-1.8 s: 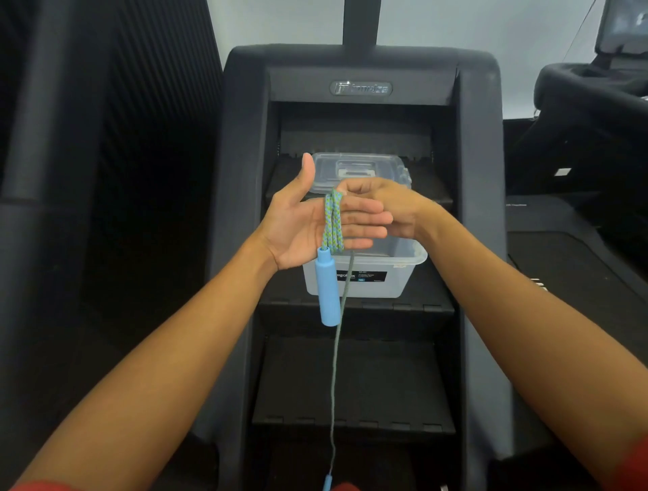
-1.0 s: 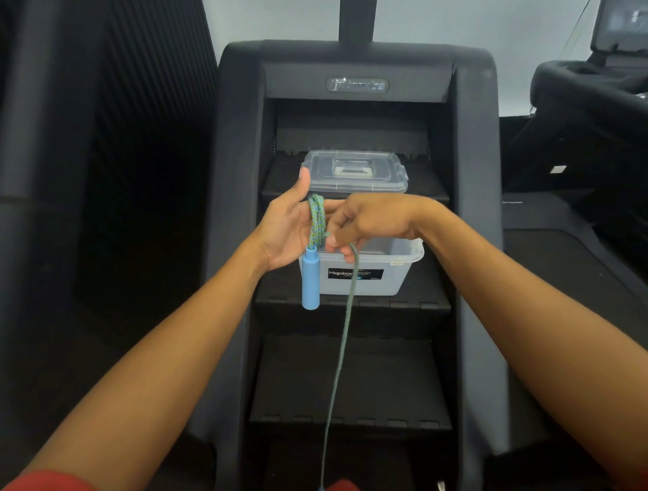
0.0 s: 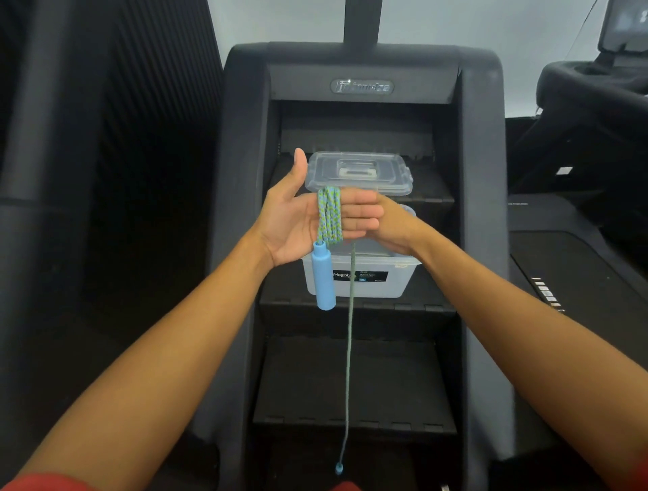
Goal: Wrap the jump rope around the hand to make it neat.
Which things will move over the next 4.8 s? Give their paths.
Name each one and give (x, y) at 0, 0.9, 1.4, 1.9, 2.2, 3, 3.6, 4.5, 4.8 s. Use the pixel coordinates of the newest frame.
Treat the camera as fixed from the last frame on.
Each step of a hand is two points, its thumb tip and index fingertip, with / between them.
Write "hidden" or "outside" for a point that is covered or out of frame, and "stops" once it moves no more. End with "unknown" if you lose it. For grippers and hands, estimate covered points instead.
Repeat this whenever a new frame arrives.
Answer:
green jump rope with blue handles: (328, 235) (331, 245) (336, 249) (330, 228) (323, 234) (336, 252) (327, 229) (335, 249) (337, 238)
left hand: (304, 154)/(373, 206) (317, 173)/(372, 219) (325, 169)/(379, 223) (299, 152)/(366, 188) (301, 161)/(357, 195) (319, 166)/(386, 230) (299, 153)/(363, 192) (318, 166)/(378, 222) (307, 152)/(382, 201)
right hand: (346, 219)/(331, 219) (330, 212)/(338, 217) (345, 191)/(350, 205) (337, 241)/(340, 258) (335, 241)/(344, 258) (350, 196)/(350, 208) (335, 262)/(342, 274) (348, 194)/(349, 206) (352, 234)/(338, 236)

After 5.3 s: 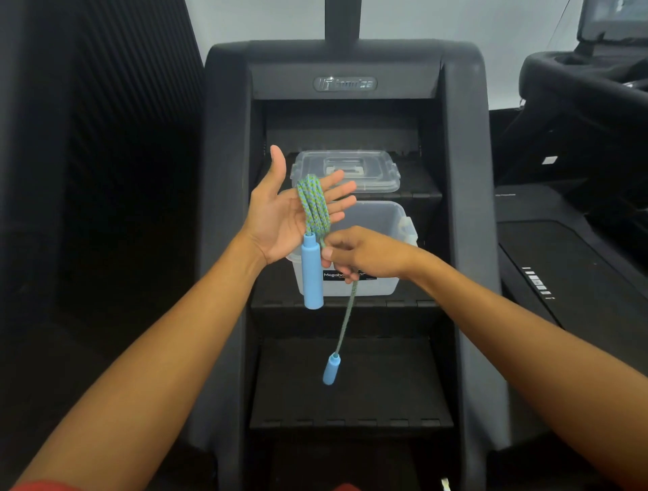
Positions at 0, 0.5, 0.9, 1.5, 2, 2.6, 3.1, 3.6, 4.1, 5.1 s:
green jump rope with blue handles: (315, 229) (322, 249) (327, 253) (327, 255) (330, 257) (333, 251) (326, 243) (321, 238) (323, 249) (330, 238)
left hand: (280, 153)/(346, 183) (303, 178)/(357, 217) (344, 213)/(369, 225) (327, 208)/(364, 232) (329, 216)/(368, 236) (345, 210)/(374, 216) (296, 161)/(369, 201) (296, 165)/(354, 194) (315, 184)/(364, 226) (330, 218)/(338, 220)
right hand: (322, 253)/(329, 267) (328, 189)/(335, 202) (332, 184)/(336, 194) (333, 184)/(333, 193) (329, 185)/(332, 195) (332, 188)/(336, 198) (344, 239)/(336, 222) (324, 257)/(327, 272) (325, 230)/(333, 232) (334, 200)/(330, 204)

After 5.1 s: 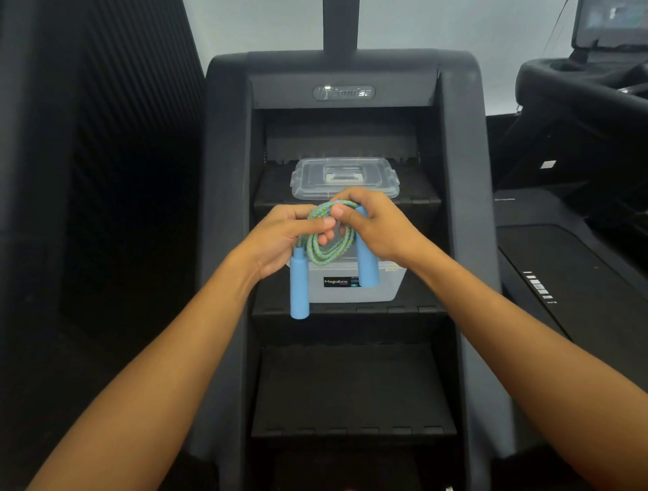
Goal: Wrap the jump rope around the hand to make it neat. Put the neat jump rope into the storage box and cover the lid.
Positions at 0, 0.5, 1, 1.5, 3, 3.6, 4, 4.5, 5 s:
green jump rope with blue handles: (330, 246) (332, 236) (339, 239) (340, 248) (349, 213) (346, 271) (345, 274) stops
left hand: (330, 226)/(338, 228) (329, 207)/(324, 218) (337, 213)/(343, 224) (333, 224)/(345, 229) (349, 188)/(350, 196) (343, 249)/(338, 256) (338, 255)/(329, 251) (335, 223)/(327, 225) (323, 177)/(309, 169)
right hand: (333, 208)/(329, 212) (334, 219)/(330, 211) (352, 217)/(343, 215) (342, 226)/(337, 221) (353, 198)/(345, 200) (344, 257)/(346, 264) (349, 259)/(352, 259) (353, 224)/(353, 218) (354, 178)/(369, 165)

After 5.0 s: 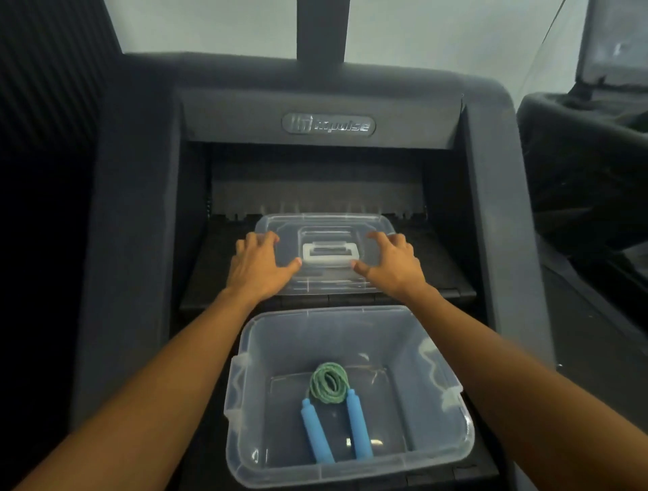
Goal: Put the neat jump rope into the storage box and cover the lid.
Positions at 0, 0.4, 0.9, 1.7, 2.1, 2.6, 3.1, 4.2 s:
clear plastic box lid: (328, 253) (328, 253) (325, 260) (341, 368) (344, 383) (348, 381) stops
left hand: (299, 260)/(277, 241) (294, 254)/(267, 233) (276, 247)/(250, 227) (268, 370)/(234, 311) (281, 403)/(257, 353) (293, 392)/(289, 345) (314, 396)/(291, 346) (258, 371)/(235, 367)
right hand: (349, 262)/(369, 236) (355, 250)/(387, 229) (355, 261)/(393, 241) (381, 361)/(422, 327) (386, 379)/(421, 346) (421, 358)/(421, 350) (427, 360)/(439, 369) (438, 355)/(444, 350)

